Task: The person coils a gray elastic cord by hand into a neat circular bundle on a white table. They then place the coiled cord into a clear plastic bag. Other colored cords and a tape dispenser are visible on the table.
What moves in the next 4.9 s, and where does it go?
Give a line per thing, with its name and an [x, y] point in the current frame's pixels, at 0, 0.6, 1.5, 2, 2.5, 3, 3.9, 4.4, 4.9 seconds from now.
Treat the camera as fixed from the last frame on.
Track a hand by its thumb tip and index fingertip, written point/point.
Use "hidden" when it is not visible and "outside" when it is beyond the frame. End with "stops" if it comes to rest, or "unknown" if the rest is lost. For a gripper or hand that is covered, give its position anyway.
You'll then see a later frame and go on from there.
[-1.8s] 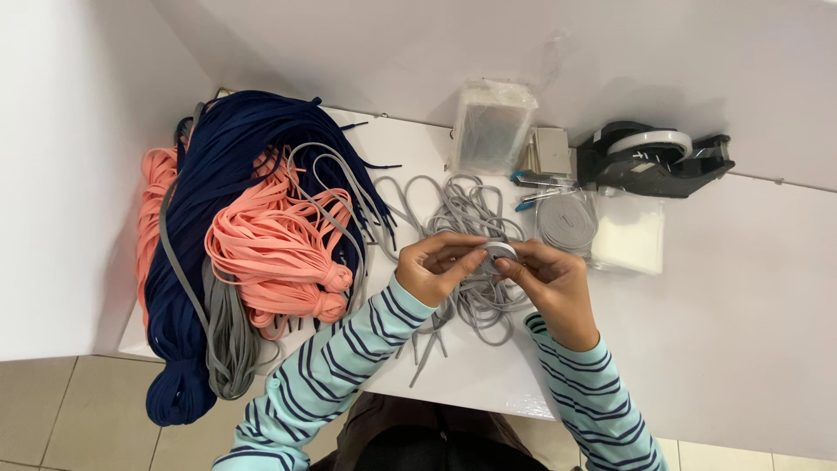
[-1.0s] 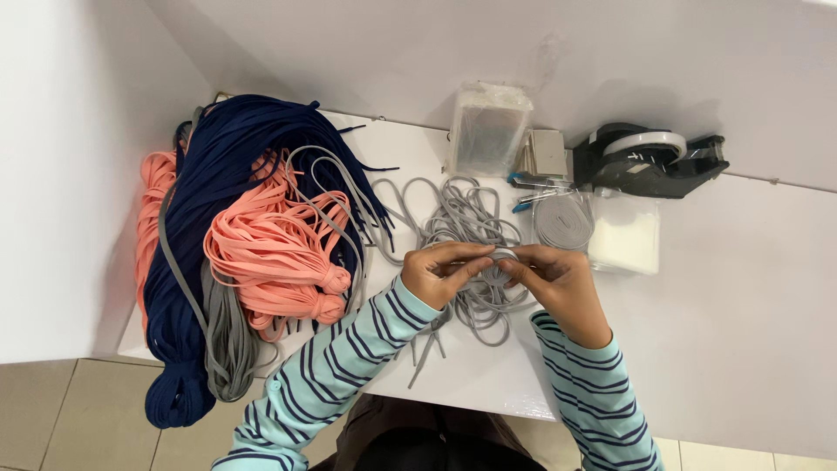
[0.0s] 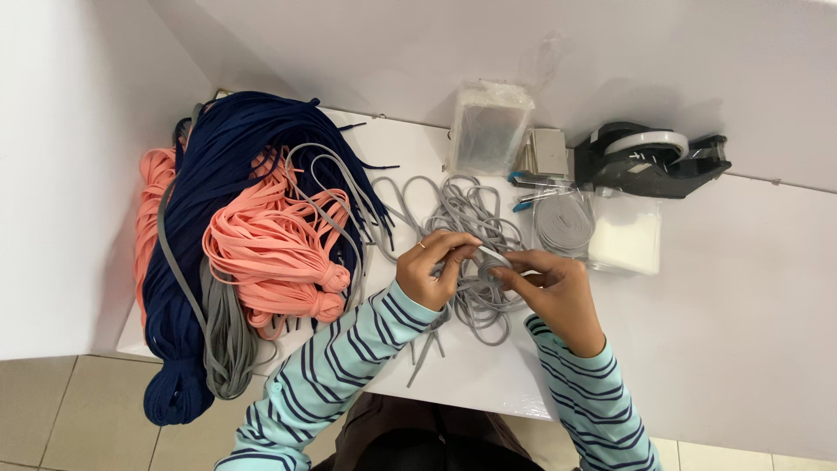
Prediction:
gray flat cord coil: [492, 260] [506, 254] [503, 269] [511, 253] [493, 258] [496, 254] [493, 253] [501, 250] [499, 250]
left hand: [469, 240]/[478, 241] [487, 262]/[486, 248] [488, 259]/[489, 244] [483, 260]/[483, 249] [480, 255]/[475, 248] [481, 252]/[478, 240] [477, 249]/[474, 239] [489, 254]/[490, 240] [482, 249]/[480, 241]
right hand: [494, 275]/[500, 258] [507, 255]/[511, 242] [505, 273]/[507, 258] [521, 254]/[521, 240] [501, 262]/[503, 250] [505, 257]/[505, 245] [491, 258]/[495, 245] [496, 255]/[502, 240] [505, 248]/[508, 237]

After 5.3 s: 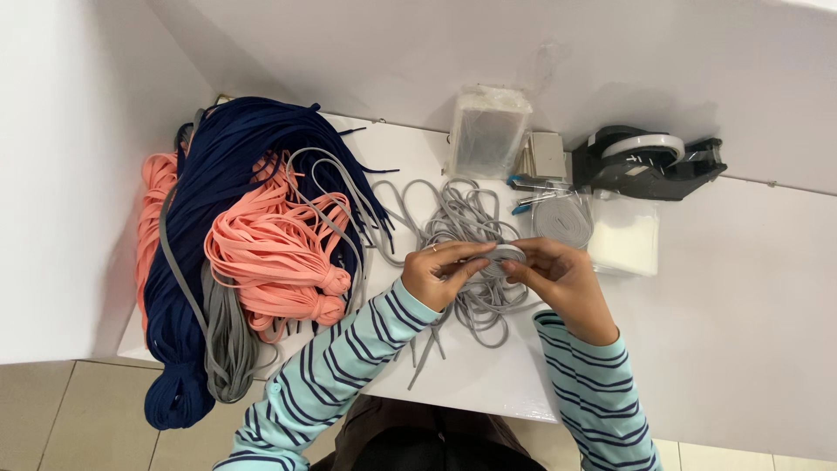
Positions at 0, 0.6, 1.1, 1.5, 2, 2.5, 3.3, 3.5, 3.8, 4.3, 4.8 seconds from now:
gray flat cord coil: [506, 259] [494, 247] [497, 257] [494, 249] [494, 258] [491, 258] [500, 266] [500, 264] [498, 251] [492, 247] [501, 261]
left hand: [487, 256]/[491, 242] [479, 254]/[475, 229] [481, 258]/[479, 237] [483, 252]/[481, 227] [480, 251]/[482, 234] [471, 240]/[475, 233] [490, 260]/[492, 245] [488, 257]/[488, 241] [475, 251]/[479, 232] [476, 247]/[473, 228] [482, 256]/[484, 239]
right hand: [501, 265]/[505, 248] [498, 251]/[501, 239] [494, 256]/[500, 242] [497, 250]/[504, 238] [485, 263]/[492, 244] [482, 259]/[492, 242] [503, 257]/[500, 248] [506, 255]/[502, 246] [517, 244]/[510, 239] [511, 249]/[505, 240] [513, 264]/[512, 250]

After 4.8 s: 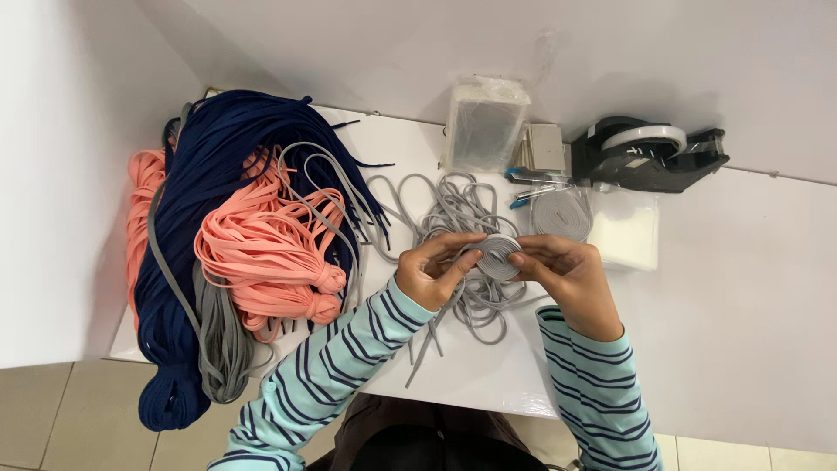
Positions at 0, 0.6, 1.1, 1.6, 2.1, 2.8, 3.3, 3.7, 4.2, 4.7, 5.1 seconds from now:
gray flat cord coil: [498, 256] [559, 226] [481, 265] [492, 259] [497, 266] [503, 262] [490, 276] [502, 252] [496, 275] stops
left hand: [479, 252]/[481, 235] [455, 236]/[458, 277] [466, 265]/[466, 230] [462, 254]/[471, 241] [480, 259]/[487, 246] [475, 258]/[487, 238] [479, 264]/[471, 245] [476, 254]/[475, 240] [479, 262]/[482, 254] [471, 256]/[482, 243] [456, 265]/[491, 254]
right hand: [511, 260]/[509, 245] [575, 233]/[572, 217] [497, 268]/[497, 254] [511, 260]/[511, 245] [502, 275]/[501, 254] [505, 266]/[506, 249] [493, 278]/[491, 262] [503, 256]/[505, 238] [495, 275]/[493, 261] [503, 265]/[502, 253] [504, 269]/[502, 255]

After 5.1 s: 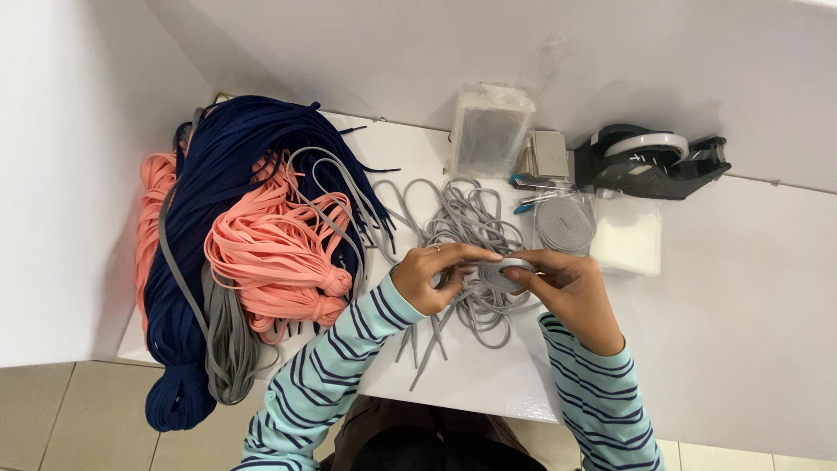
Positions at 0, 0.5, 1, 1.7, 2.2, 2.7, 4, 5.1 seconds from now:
left hand: [462, 267]/[497, 257] [492, 294]/[501, 247] [485, 271]/[485, 255] [485, 262]/[482, 251] [490, 269]/[490, 255] [486, 264]/[482, 253] [490, 268]/[496, 251] [485, 287]/[499, 262]
right hand: [509, 272]/[507, 258] [512, 267]/[510, 253] [502, 277]/[502, 261] [491, 273]/[493, 259] [502, 265]/[497, 261] [498, 274]/[494, 265] [508, 265]/[507, 252] [512, 275]/[511, 261]

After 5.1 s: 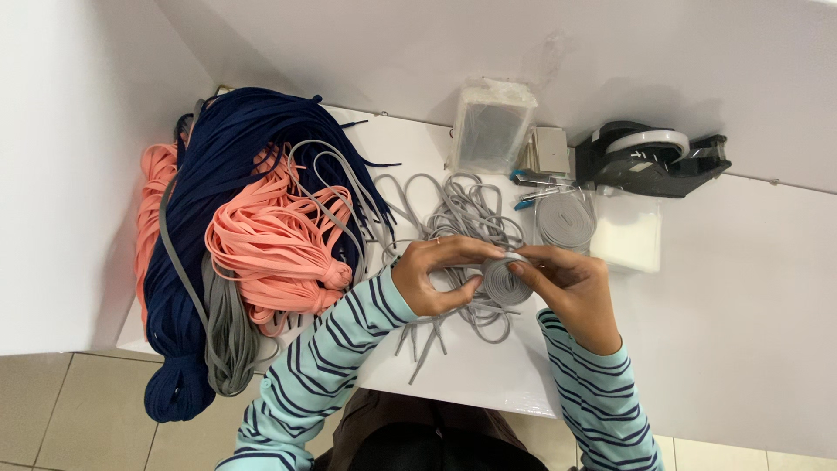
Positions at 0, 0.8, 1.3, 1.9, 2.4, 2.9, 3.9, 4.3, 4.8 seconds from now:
gray flat cord coil: [506, 279] [507, 263] [499, 279] [503, 265] [521, 263] [489, 279] [499, 276] [505, 265] [501, 244]
left hand: [486, 279]/[501, 254] [489, 267]/[490, 239] [490, 271]/[498, 255] [476, 262]/[497, 237] [473, 301]/[512, 242] [490, 264]/[481, 248] [491, 267]/[495, 251] [489, 267]/[492, 245] [487, 254]/[480, 220]
right hand: [513, 269]/[513, 255] [514, 251]/[516, 241] [506, 270]/[506, 254] [513, 253]/[515, 242] [529, 251]/[532, 238] [497, 270]/[498, 253] [504, 271]/[504, 255] [517, 259]/[517, 244] [517, 241]/[522, 228]

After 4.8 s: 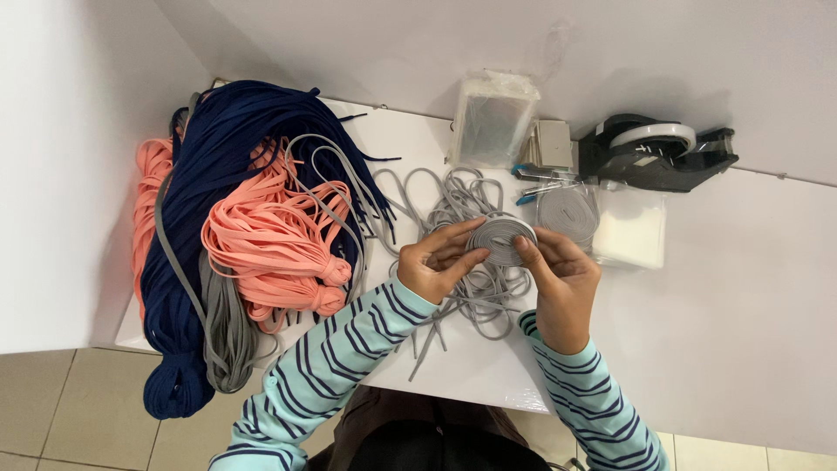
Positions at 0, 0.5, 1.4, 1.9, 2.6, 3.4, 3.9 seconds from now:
gray flat cord coil: [502, 242] [499, 271] [503, 264] [499, 264] [495, 270] [510, 286] [533, 273]
left hand: [488, 253]/[480, 218] [484, 264]/[490, 240] [481, 259]/[488, 238] [483, 253]/[483, 241] [485, 249]/[484, 242] [490, 278]/[498, 264] [477, 258]/[480, 252]
right hand: [518, 239]/[524, 225] [515, 272]/[510, 261] [511, 254]/[509, 244] [510, 256]/[510, 242] [508, 263]/[506, 250] [510, 283]/[507, 267] [539, 270]/[539, 253]

